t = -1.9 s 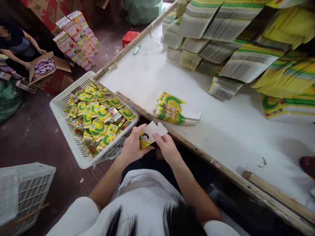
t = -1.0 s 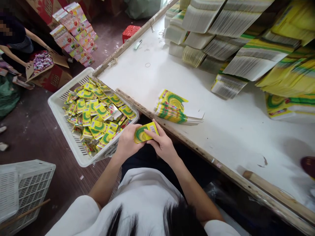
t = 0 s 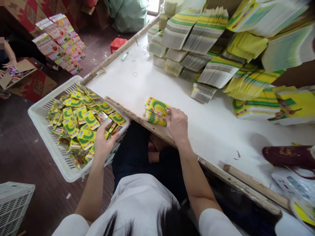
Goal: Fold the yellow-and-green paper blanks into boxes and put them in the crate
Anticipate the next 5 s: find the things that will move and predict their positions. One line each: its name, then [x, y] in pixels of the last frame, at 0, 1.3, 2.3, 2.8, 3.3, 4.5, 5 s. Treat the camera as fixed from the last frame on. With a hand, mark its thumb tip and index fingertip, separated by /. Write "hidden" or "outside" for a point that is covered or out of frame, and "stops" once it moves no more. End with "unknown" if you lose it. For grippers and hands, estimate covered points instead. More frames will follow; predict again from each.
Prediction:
yellow-and-green paper box: [159, 108] [138, 141] [140, 144] [139, 141] [85, 134] hidden hidden
yellow-and-green paper box: hidden [157, 109] [157, 109] [157, 109] [158, 108] [131, 134] [136, 139]
left hand: [118, 133]/[110, 124] [116, 157]/[119, 122] [143, 150]/[139, 131] [140, 150]/[136, 135] [98, 130]/[75, 121] [127, 138]/[131, 132] [138, 156]/[129, 129]
right hand: [166, 117]/[165, 110] [145, 143]/[135, 143] [143, 145]/[135, 133] [143, 148]/[138, 141] [162, 116]/[165, 107] [135, 144]/[137, 138] [142, 147]/[133, 147]

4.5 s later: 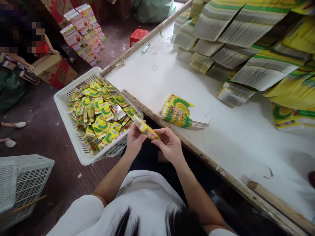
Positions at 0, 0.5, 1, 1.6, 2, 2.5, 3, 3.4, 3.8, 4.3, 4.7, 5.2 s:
yellow-and-green paper box: [146, 128] [151, 135] [156, 144] [150, 135] [151, 135] [146, 135] [103, 125] hidden hidden hidden hidden hidden
yellow-and-green paper box: [180, 105] [180, 105] [180, 105] [180, 105] [180, 105] [180, 105] [180, 105] [180, 105] [133, 129] [138, 135] [146, 136] [153, 136]
left hand: [143, 132]/[146, 127] [152, 153]/[146, 123] [155, 151]/[158, 138] [149, 142]/[148, 129] [150, 144]/[150, 129] [148, 143]/[146, 128] [106, 141]/[98, 129] [143, 145]/[143, 131] [130, 122]/[139, 124] [142, 133]/[136, 130] [136, 140]/[141, 131] [152, 145]/[150, 127]
right hand: [150, 139]/[152, 134] [157, 144]/[149, 142] [159, 142]/[150, 125] [156, 142]/[150, 136] [159, 142]/[152, 136] [150, 144]/[150, 127] [184, 115]/[188, 107] [186, 115]/[191, 107] [138, 147]/[143, 135] [140, 146]/[142, 139] [159, 137]/[156, 137] [153, 139]/[161, 120]

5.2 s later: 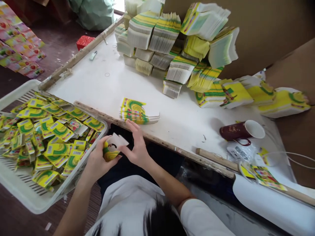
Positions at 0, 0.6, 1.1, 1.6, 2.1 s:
yellow-and-green paper box: [113, 147] [112, 153] [111, 149] [58, 142] [45, 146]
left hand: [119, 154]/[112, 137] [120, 156]/[110, 137] [113, 156]/[109, 142] [76, 151]/[50, 140] [111, 150]/[108, 139]
right hand: [114, 150]/[118, 128] [115, 155]/[106, 142] [122, 153]/[114, 149] [136, 119]/[137, 110] [143, 115]/[144, 108]

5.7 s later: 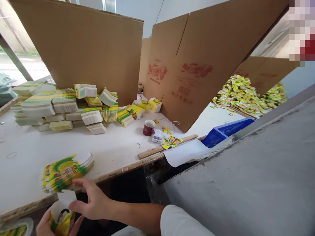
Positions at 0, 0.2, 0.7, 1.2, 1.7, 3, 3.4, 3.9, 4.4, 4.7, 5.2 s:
yellow-and-green paper box: [63, 215] [72, 214] [60, 234] [56, 232] outside hidden hidden hidden hidden hidden hidden
yellow-and-green paper box: [63, 167] [63, 167] [63, 167] [63, 167] [63, 167] outside outside outside [58, 233] [57, 233] [67, 232]
right hand: [60, 218]/[71, 184] [57, 223]/[63, 217] outside [66, 235]/[61, 228] [59, 201]/[55, 184] outside/[55, 233] outside/[49, 223] outside [73, 219]/[62, 232] outside/[53, 210] outside/[55, 216]

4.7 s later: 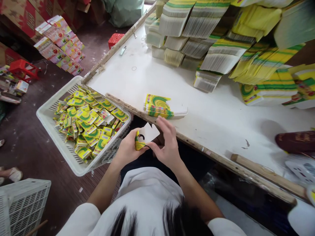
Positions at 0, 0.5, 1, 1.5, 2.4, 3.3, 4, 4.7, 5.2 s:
yellow-and-green paper box: [160, 103] [160, 103] [160, 103] [160, 103] [156, 106] [157, 106] [156, 102] [138, 122] [139, 129]
left hand: [148, 148]/[144, 130] [148, 148]/[147, 134] [144, 144]/[139, 131] [141, 140]/[136, 126] [100, 122]/[90, 117] [88, 132]/[86, 130] [114, 123]/[115, 120] unknown
right hand: [146, 142]/[150, 123] [145, 144]/[143, 124] [147, 141]/[141, 131] [143, 137]/[143, 122] [163, 112]/[161, 108] [162, 112]/[163, 107] [164, 109]/[165, 101] [139, 137]/[150, 127] [142, 147]/[150, 139]

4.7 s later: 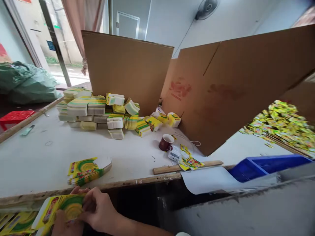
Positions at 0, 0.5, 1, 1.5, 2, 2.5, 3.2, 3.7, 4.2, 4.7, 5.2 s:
yellow-and-green paper box: [64, 210] [69, 220] [77, 223] [80, 216] [86, 219] [96, 213] [99, 217] [99, 216] [94, 213] [78, 225] [72, 227]
right hand: [67, 233]/[85, 203] outside/[88, 220] outside/[85, 222] [85, 233]/[92, 216] [103, 204]/[91, 214] [97, 200]/[92, 188] [96, 203]/[89, 201] [97, 209]/[90, 202] [100, 208]/[92, 195] [92, 223]/[82, 223] [83, 227]/[76, 215]

